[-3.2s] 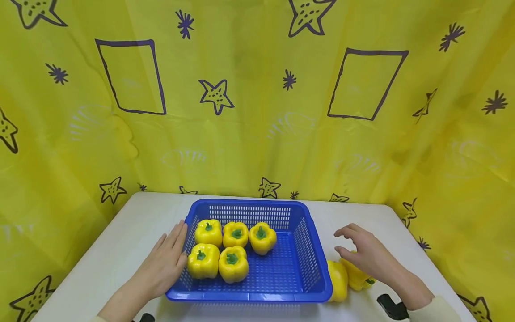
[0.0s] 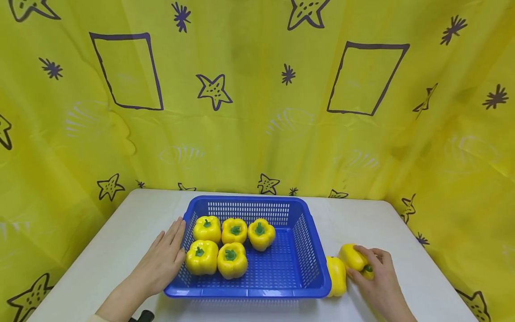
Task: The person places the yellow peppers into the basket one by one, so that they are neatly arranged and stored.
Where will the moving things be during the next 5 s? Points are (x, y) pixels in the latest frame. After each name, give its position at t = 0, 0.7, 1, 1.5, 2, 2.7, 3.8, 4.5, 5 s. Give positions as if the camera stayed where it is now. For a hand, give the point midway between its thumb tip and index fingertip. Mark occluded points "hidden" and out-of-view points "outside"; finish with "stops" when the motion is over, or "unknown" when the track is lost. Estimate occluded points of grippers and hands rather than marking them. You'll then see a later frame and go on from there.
yellow bell pepper: (356, 260) (356, 257) (356, 256) (355, 247) (350, 235) (334, 222) (289, 238) (269, 256) (264, 263)
right hand: (357, 259) (361, 255) (363, 255) (361, 246) (356, 233) (340, 221) (291, 238) (269, 257) (263, 266)

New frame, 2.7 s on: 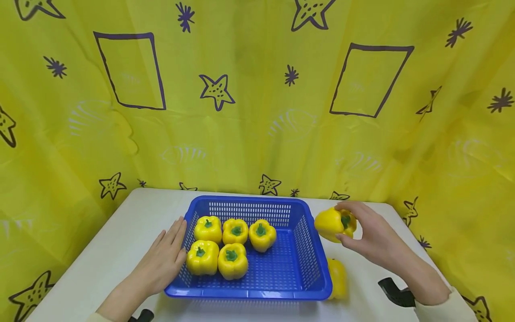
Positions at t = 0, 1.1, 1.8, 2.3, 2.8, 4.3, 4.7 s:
yellow bell pepper: (336, 224) (290, 239) (270, 257) (265, 265) stops
right hand: (341, 223) (292, 240) (269, 258) (263, 267) (261, 268) (317, 239) (330, 243)

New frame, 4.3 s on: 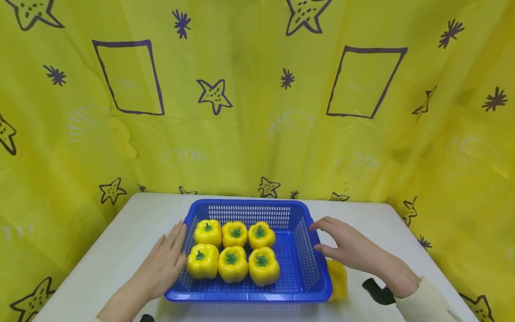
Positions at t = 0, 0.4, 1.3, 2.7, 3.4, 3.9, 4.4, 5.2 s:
yellow bell pepper: (337, 280) (337, 280) (337, 279) (339, 267) (341, 250) (337, 238) (322, 231) (299, 235)
right hand: (316, 241) (329, 244) (324, 268) (332, 265) (337, 249) (334, 235) (320, 230) (296, 237)

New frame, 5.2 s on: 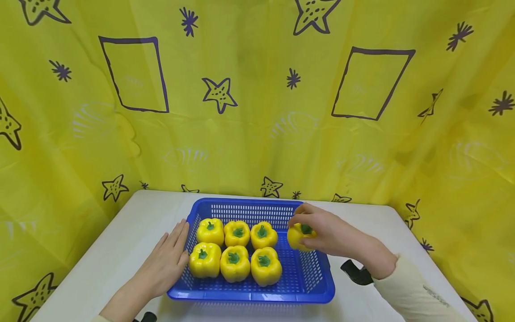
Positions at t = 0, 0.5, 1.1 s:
yellow bell pepper: (303, 236) (297, 247) (294, 255)
right hand: (299, 237) (293, 248) (290, 257)

